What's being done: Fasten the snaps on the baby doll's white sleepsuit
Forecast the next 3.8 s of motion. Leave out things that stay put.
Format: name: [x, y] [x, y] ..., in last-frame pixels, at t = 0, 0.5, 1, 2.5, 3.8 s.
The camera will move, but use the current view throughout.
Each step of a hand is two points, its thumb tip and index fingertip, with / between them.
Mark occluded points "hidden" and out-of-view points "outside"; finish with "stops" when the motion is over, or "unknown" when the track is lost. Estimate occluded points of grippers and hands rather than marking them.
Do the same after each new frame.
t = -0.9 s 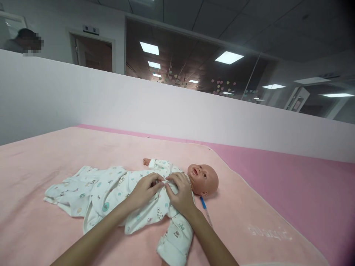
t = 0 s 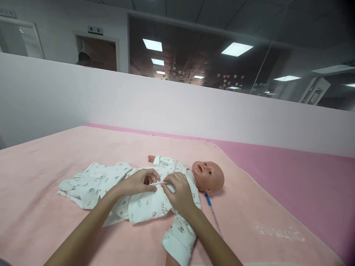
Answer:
white patterned baby sleepsuit: [145, 201] [144, 200] [144, 201] [141, 197] [135, 192]
left hand: [157, 188]/[159, 183] [151, 188]/[158, 184] [150, 188]/[157, 184] [155, 180]/[155, 180] [177, 192]/[183, 190]

